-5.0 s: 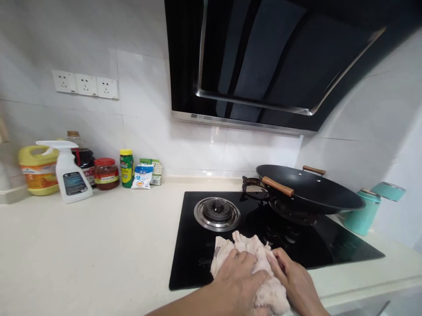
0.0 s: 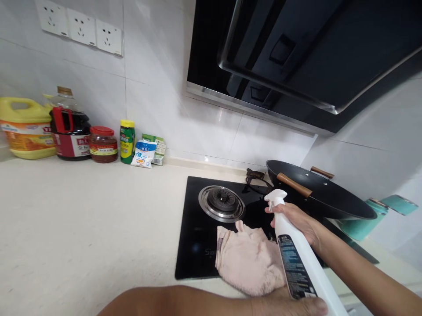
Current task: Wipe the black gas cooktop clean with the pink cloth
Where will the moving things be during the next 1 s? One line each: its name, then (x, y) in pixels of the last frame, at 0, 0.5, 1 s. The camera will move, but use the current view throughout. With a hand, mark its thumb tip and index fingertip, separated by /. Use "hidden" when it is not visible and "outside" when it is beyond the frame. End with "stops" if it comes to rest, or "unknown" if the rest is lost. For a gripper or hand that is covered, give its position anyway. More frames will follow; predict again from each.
right hand: (268, 211)/(267, 209) (268, 203)/(268, 201) (268, 204)/(267, 204)

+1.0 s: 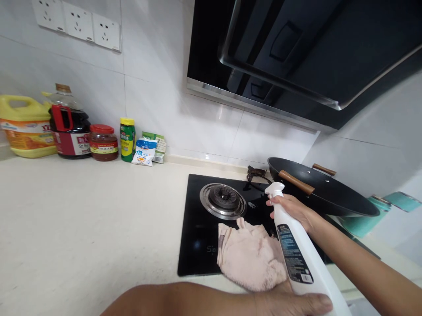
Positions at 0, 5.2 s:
white spray bottle: (300, 251) (92, 153)
left hand: (324, 307)/(325, 314) (116, 196)/(105, 187)

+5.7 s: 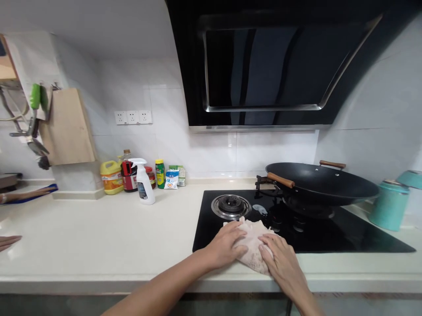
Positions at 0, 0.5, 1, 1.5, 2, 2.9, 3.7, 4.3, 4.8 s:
pink cloth: (253, 245) (249, 250) (145, 239) (189, 260) (256, 262) (123, 267) (227, 267) (223, 264) (281, 277)
left hand: (247, 252)/(248, 236) (256, 269)/(250, 249) (147, 248)/(154, 240) (198, 265)/(193, 257) (277, 296)/(267, 269) (124, 277)/(123, 266) (232, 290)/(231, 271) (230, 270)/(228, 266) (289, 286)/(287, 276)
right hand: (262, 249)/(258, 241) (273, 247)/(266, 237) (264, 255)/(263, 249) (276, 281)/(270, 264) (288, 287)/(278, 270) (280, 287)/(274, 268) (278, 283)/(271, 267) (279, 277)/(270, 268) (299, 288)/(299, 271)

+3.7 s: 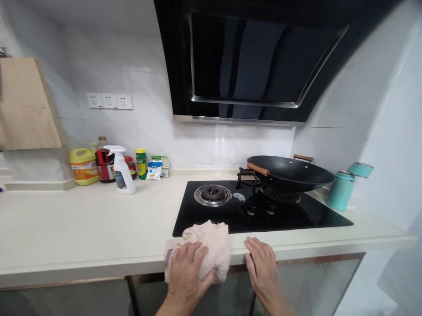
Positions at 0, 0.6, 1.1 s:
pink cloth: (204, 248) (201, 245) (250, 251)
left hand: (208, 267)/(207, 251) (207, 250)/(205, 247) (255, 257)/(255, 249)
right hand: (248, 257)/(244, 244) (249, 251)/(242, 245) (264, 258)/(266, 246)

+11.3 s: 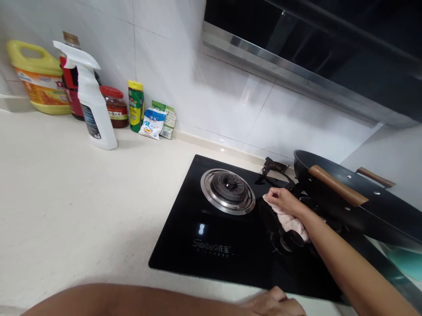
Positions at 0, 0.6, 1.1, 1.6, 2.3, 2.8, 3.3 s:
pink cloth: (287, 219) (288, 218) (290, 228) (278, 222) (264, 212) (262, 210) (259, 207)
right hand: (263, 196)/(271, 201) (266, 193)/(274, 198) (265, 237)/(268, 237) (281, 213)/(278, 216) (267, 225)/(264, 212) unknown

